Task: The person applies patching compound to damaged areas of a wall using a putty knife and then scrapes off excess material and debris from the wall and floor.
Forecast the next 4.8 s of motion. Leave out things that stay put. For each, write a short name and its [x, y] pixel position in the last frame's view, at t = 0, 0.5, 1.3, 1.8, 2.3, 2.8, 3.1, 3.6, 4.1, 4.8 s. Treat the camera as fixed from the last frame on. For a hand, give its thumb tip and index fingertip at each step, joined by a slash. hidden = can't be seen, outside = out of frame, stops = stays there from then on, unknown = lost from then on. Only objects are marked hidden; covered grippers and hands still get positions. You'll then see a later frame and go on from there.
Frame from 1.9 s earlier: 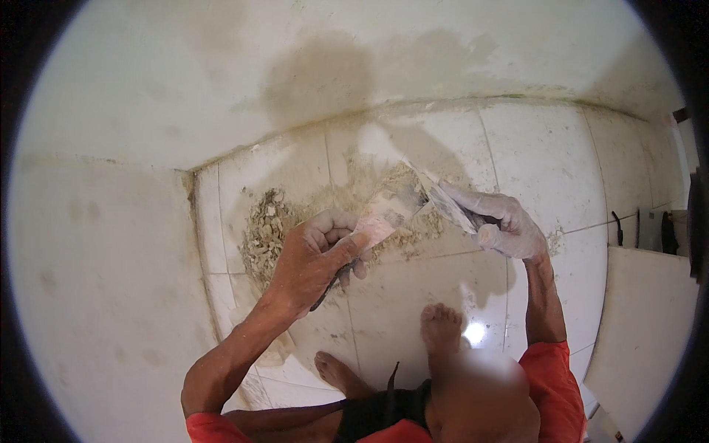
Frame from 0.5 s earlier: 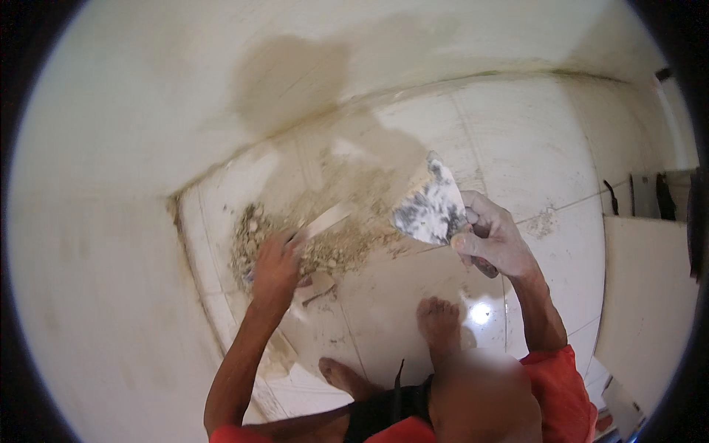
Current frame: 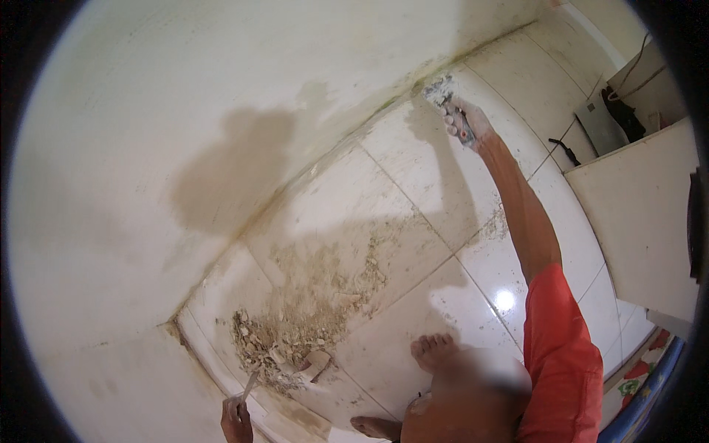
narrow putty knife with dark handle: [246, 392] [247, 415] [232, 410] [231, 406] [234, 408] [234, 404] [226, 399] [230, 411] [227, 411] [270, 344]
wide putty knife with gray and orange handle: [449, 104] [427, 82] [442, 92] [403, 102] [432, 88] [426, 77] [439, 100] [395, 98] [388, 142] [358, 259]
left hand: [244, 404]/[241, 401] [247, 424]/[244, 420] [234, 424]/[232, 420] [230, 423]/[230, 423] [232, 422]/[234, 423] [231, 422]/[235, 425] [226, 415]/[230, 417] [231, 428]/[234, 432] [229, 425]/[227, 422] [266, 351]/[275, 344]
right hand: [452, 100]/[445, 110] [425, 77]/[423, 86] [438, 87]/[431, 88] [403, 98]/[399, 101] [432, 82]/[426, 84] [419, 72]/[415, 77] [437, 88]/[431, 95] [389, 98]/[386, 103] [384, 127]/[381, 130] [386, 260]/[370, 272]

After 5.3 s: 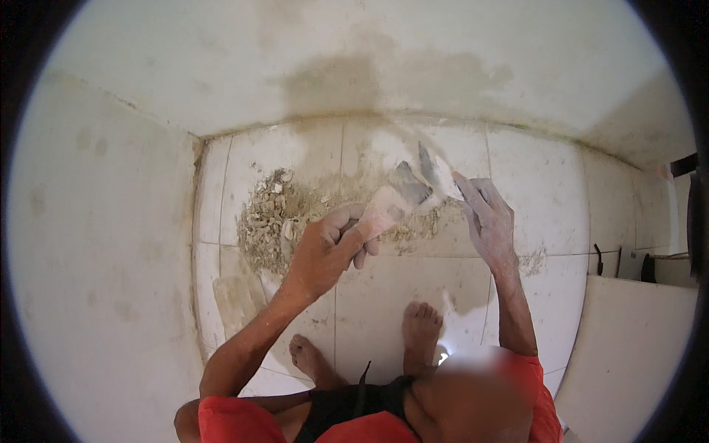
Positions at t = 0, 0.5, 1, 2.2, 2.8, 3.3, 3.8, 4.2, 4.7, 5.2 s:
narrow putty knife with dark handle: [371, 225] [380, 209] [280, 219] [239, 246] [249, 238] [215, 271] [213, 336] [201, 347] [237, 313] [244, 309]
wide putty knife with gray and orange handle: [452, 190] [450, 237] [538, 157] [539, 135] [513, 139] [472, 153] [425, 117] [368, 277] [306, 272] [252, 288]
left hand: [374, 224]/[377, 219] [352, 230]/[380, 202] [261, 229]/[270, 218] [226, 256]/[233, 248] [242, 243]/[242, 240] [208, 275]/[213, 272] [206, 338]/[209, 339] [207, 348]/[207, 349] [241, 311]/[243, 311] [249, 311]/[248, 308]
right hand: [469, 206]/[456, 178] [464, 240]/[454, 253] [543, 154]/[535, 157] [542, 130]/[535, 133] [518, 129]/[510, 130] [486, 137]/[480, 135] [428, 116]/[424, 113] [379, 277]/[374, 285] [327, 285]/[307, 269] [258, 284]/[249, 283]

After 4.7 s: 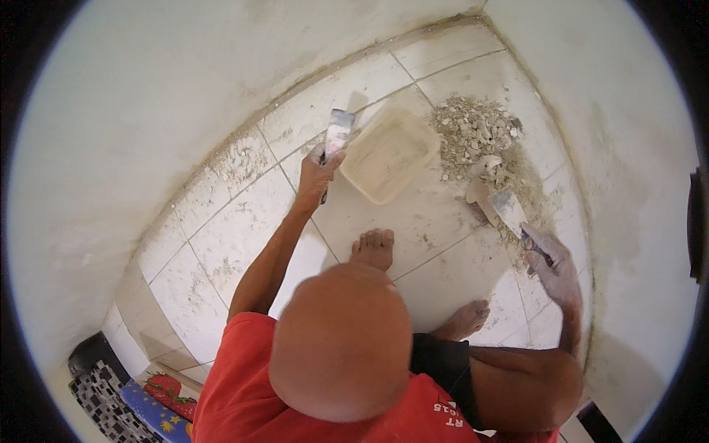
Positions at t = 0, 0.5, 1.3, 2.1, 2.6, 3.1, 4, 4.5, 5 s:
narrow putty knife with dark handle: [332, 150] [342, 153] [318, 175] [299, 128] [354, 220] [288, 187] [293, 185] [294, 185] [302, 196]
wide putty knife with gray and orange handle: [521, 227] [431, 164] [402, 190] [432, 143] [452, 131] [461, 142] [458, 145] [384, 127] [412, 155]
translucent plastic tub: [388, 153] [388, 153] [369, 185] [351, 127] [385, 156] [403, 163] [402, 159] [381, 180] [348, 174]
left hand: [343, 154]/[338, 153] [352, 162]/[345, 155] [332, 186]/[332, 178] [318, 137]/[311, 126] [359, 214]/[358, 204] [299, 179]/[308, 175] [305, 177]/[313, 175] [308, 182]/[314, 179] [321, 194]/[316, 188]
right hand: [532, 256]/[526, 227] [467, 179]/[445, 161] [425, 202]/[418, 193] [430, 168]/[430, 153] [424, 149]/[432, 147] [453, 157]/[454, 151] [446, 155]/[449, 149] [375, 159]/[384, 149] [448, 177]/[436, 150]

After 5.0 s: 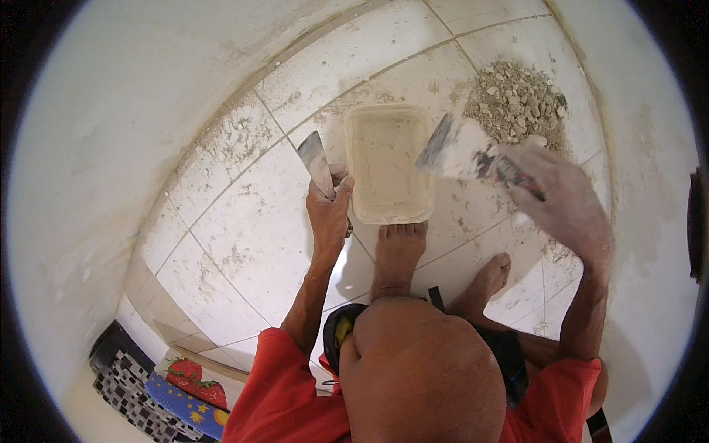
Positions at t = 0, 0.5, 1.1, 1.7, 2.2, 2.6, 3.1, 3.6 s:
narrow putty knife with dark handle: [326, 183] [329, 175] [381, 192] stops
wide putty knife with gray and orange handle: [484, 162] [404, 181] stops
dusty maroon sandpaper piece: [526, 181] [526, 181] [526, 181] [528, 235] [539, 199] [538, 228] [398, 194] [371, 133]
left hand: [349, 179]/[341, 170] [330, 185]/[329, 169] [351, 194]/[343, 171] [528, 248]/[523, 215] [554, 209]/[543, 195] [533, 239]/[525, 213] [398, 209]/[377, 172] [343, 188]/[334, 166]
right hand: [516, 187]/[504, 148] [490, 194]/[480, 160] [551, 228]/[556, 221] [549, 233]/[542, 215] [606, 229]/[614, 206] [543, 251]/[547, 204] [516, 239]/[496, 218] [493, 234]/[485, 228]

